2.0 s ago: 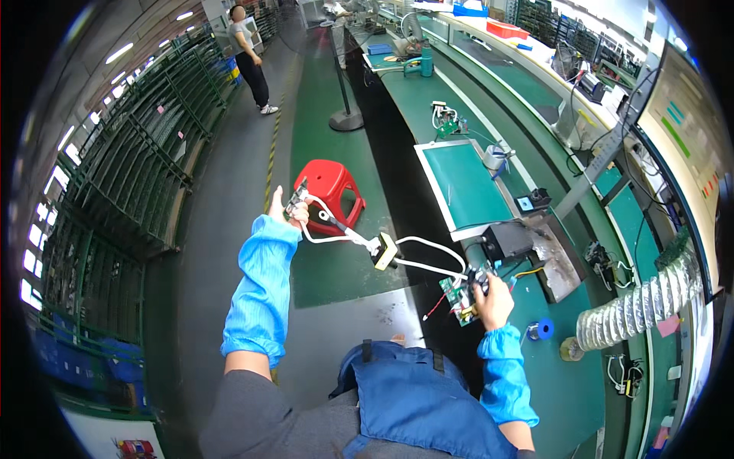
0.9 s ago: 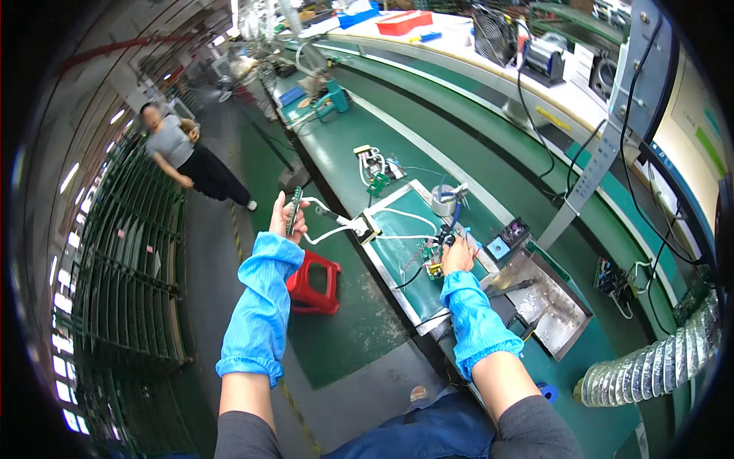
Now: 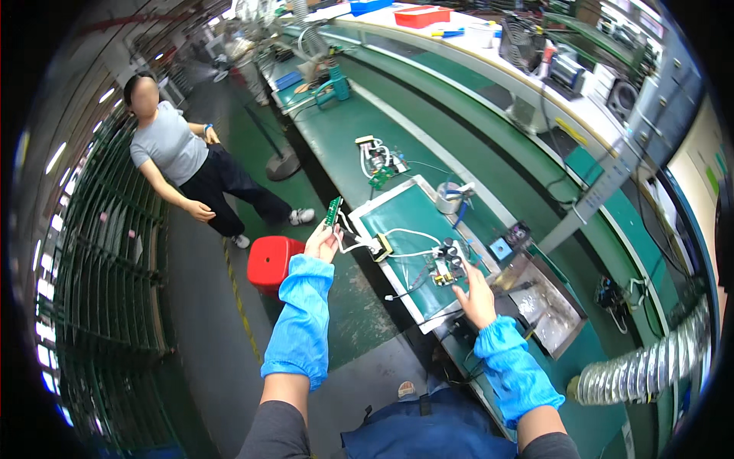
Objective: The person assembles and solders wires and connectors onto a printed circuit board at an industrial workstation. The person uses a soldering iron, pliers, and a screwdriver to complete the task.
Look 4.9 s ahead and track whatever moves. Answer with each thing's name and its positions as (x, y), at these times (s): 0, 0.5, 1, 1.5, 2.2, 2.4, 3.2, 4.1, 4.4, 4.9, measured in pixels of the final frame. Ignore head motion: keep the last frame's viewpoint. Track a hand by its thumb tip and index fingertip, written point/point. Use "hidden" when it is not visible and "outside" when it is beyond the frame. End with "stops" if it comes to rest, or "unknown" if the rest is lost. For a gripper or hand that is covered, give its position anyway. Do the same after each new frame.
wired circuit board assembly with yellow transformer: (381, 246) (387, 251) (384, 267) (425, 280) (476, 277) stops
wired circuit board assembly with yellow transformer: (647, 406) (647, 406) (647, 406) (647, 406) (648, 398) (645, 398) (643, 448) (586, 456) (568, 439) (574, 437)
left hand: (328, 228)/(330, 217) (325, 205)/(335, 205) (327, 169)/(332, 188) (403, 248)/(408, 252) outside/(511, 458) outside/(516, 455) (566, 449)/(571, 436) (549, 445)/(548, 440) (531, 436)/(527, 430) (548, 428)/(540, 424)
right hand: (456, 290)/(467, 262) (506, 419)/(522, 405) outside/(466, 458) outside (649, 390)/(644, 393) (653, 382)/(646, 384) unknown

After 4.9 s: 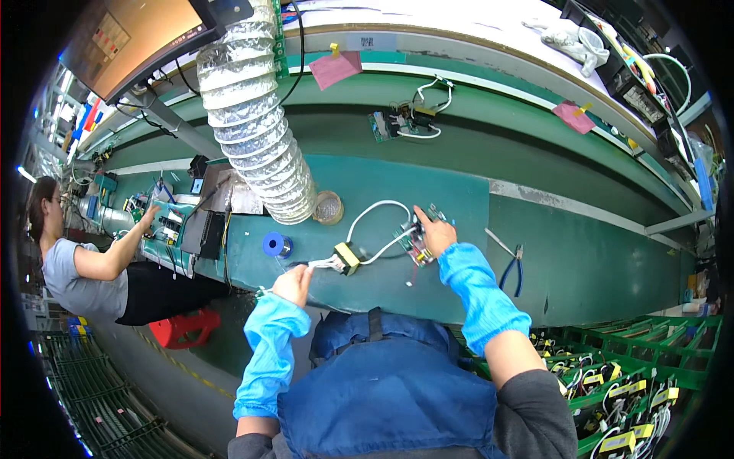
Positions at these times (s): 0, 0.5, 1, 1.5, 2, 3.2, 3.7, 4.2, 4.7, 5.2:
wired circuit board assembly with yellow transformer: (346, 258) (357, 253) (357, 252) (365, 249) (366, 247) (357, 249) (360, 251) (355, 252) (346, 254) (357, 254)
wired circuit board assembly with yellow transformer: (413, 118) (413, 118) (428, 117) (567, 172) (550, 273) (551, 262) stops
left hand: (310, 271)/(307, 273) (317, 279)/(312, 274) (282, 288)/(296, 289) (288, 273)/(294, 281) (280, 269)/(281, 275) (321, 283)/(316, 271) (317, 278)/(314, 266) (297, 274)/(293, 265) (281, 281)/(280, 278) (289, 275)/(287, 271)
right hand: (429, 234)/(417, 207) (442, 226)/(445, 214) (458, 114)/(451, 120) (609, 165)/(608, 159) (549, 304)/(549, 302) (439, 249)/(436, 219) (453, 248)/(446, 218) (437, 244)/(425, 253) (427, 247)/(402, 260) (432, 252)/(410, 260)

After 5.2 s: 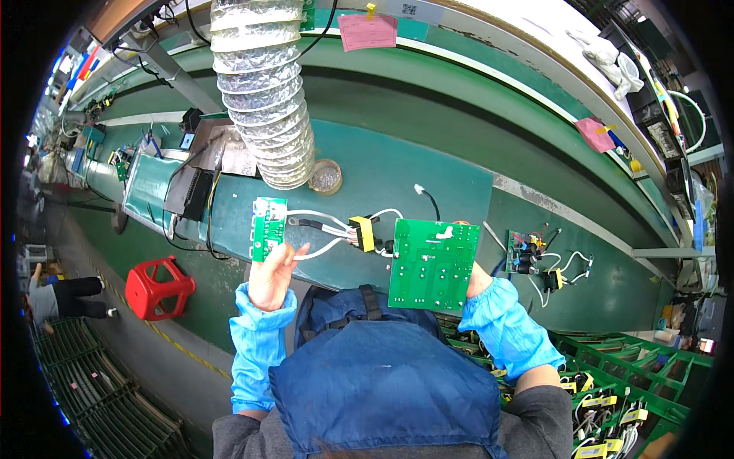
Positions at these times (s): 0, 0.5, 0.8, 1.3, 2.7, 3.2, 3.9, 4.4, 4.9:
wired circuit board assembly with yellow transformer: (364, 234) (367, 238) (362, 239) (377, 247) (375, 241) (360, 236) (360, 238) (340, 216) (325, 212)
left hand: (283, 248)/(282, 243) (315, 251)/(310, 227) (327, 257)/(324, 230) (367, 265)/(370, 250) (344, 251)/(348, 219) (280, 226)/(278, 220) (282, 216)/(286, 198) (242, 191)/(244, 195) (219, 184)/(209, 182)
right hand: (435, 240)/(410, 244) (442, 245)/(426, 248) (450, 260)/(443, 238) (361, 231)/(367, 201) (364, 208)/(356, 208) (449, 266)/(447, 243) (446, 267)/(443, 249) (442, 251)/(425, 250) (399, 244)/(409, 237)

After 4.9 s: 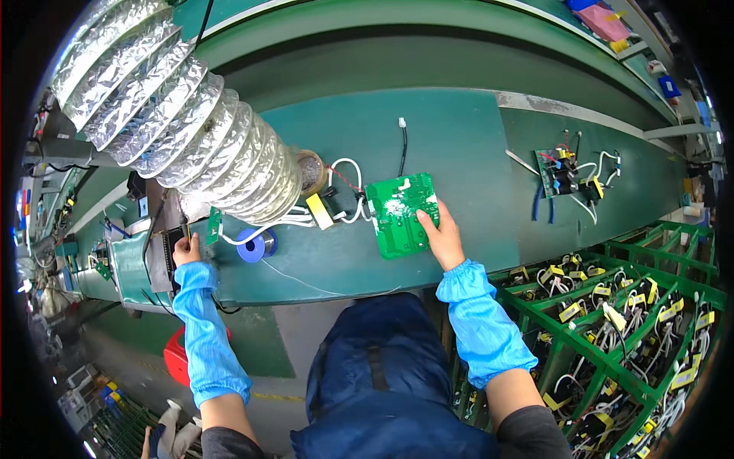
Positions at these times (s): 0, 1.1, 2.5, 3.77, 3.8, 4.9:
yellow-handled soldering iron: (186, 233) (348, 311) (171, 229) (182, 225) stops
dark gray soldering iron: hidden hidden (145, 232) (380, 270) (392, 266) (415, 256)
thin silver solder wire: (300, 281) (300, 281) (300, 281) (300, 281) (300, 281) (327, 294)
left hand: (195, 234)/(185, 236) (354, 327)/(355, 325) (148, 249)/(135, 240) (368, 324)/(372, 316) (383, 314)/(387, 310) (361, 310)/(366, 299)
right hand: (422, 213)/(428, 199) (378, 306)/(357, 303) (193, 244)/(184, 232) (372, 314)/(360, 302) (385, 303)/(380, 293) (413, 274)/(415, 248)

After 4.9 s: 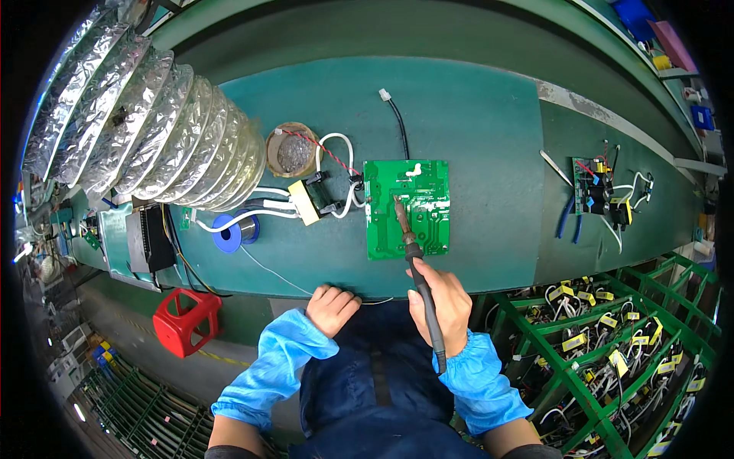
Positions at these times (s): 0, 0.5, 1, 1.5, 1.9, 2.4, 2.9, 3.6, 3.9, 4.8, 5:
dark gray soldering iron: (419, 270) (477, 233) (471, 173) (475, 180) (469, 237) (437, 260) (415, 258) (430, 251) (446, 212) (428, 245) (429, 248)
thin silver solder wire: (312, 295) (328, 288) (343, 258) (344, 258) (345, 258) (343, 258) (330, 263) (328, 266) (327, 265) (316, 289) (312, 296)
left hand: (351, 311)/(357, 301) (362, 289)/(363, 277) (375, 233)/(378, 213) (375, 238)/(382, 219) (375, 238)/(382, 220) (374, 239)/(380, 223) (359, 235)/(360, 219) (356, 243)/(357, 227) (354, 244)/(357, 227) (339, 270)/(342, 256) (333, 281)/(336, 270)
right hand: (413, 290)/(420, 262) (498, 232)/(481, 228) (480, 145)/(465, 168) (486, 155)/(469, 177) (495, 227)/(471, 230) (435, 277)/(443, 257) (420, 275)/(417, 259) (446, 254)/(434, 246) (470, 195)/(448, 205) (445, 250)/(432, 242) (448, 254)/(435, 245)

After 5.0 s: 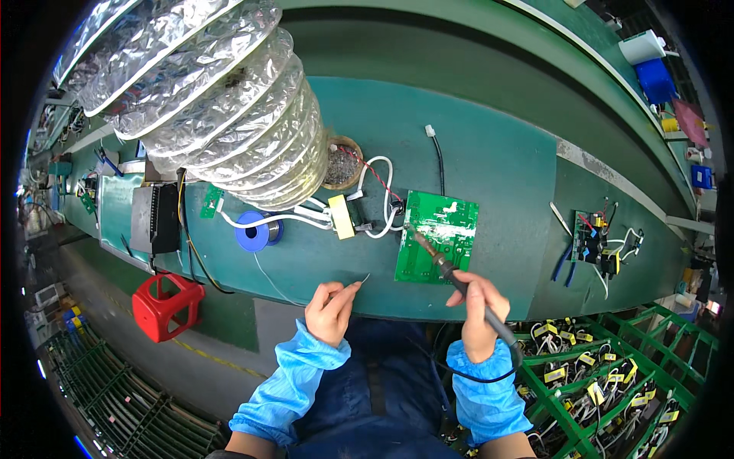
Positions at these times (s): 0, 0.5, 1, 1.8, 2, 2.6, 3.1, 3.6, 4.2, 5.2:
dark gray soldering iron: (454, 277) (473, 239) (471, 248) (472, 241) (472, 244) (475, 253) (463, 269) (376, 244) (273, 286) (185, 193)
thin silver solder wire: (323, 306) (347, 268) (344, 267) (347, 267) (346, 268) (345, 267) (330, 297) (274, 287) stops
left hand: (350, 295)/(356, 285) (378, 243)/(389, 231) (375, 247)/(385, 233) (375, 246)/(389, 230) (374, 248)/(386, 231) (375, 242)/(389, 227) (360, 292)/(374, 280) (343, 325)/(349, 314) (305, 314)/(312, 300) (201, 209)/(196, 199)
right hand: (471, 284)/(459, 275) (490, 229)/(470, 234) (489, 238)/(468, 243) (477, 234)/(462, 235) (481, 237)/(466, 237) (486, 248)/(471, 247) (471, 283)/(464, 269) (362, 232)/(355, 208) (289, 314)/(260, 271) (534, 276)/(543, 268)

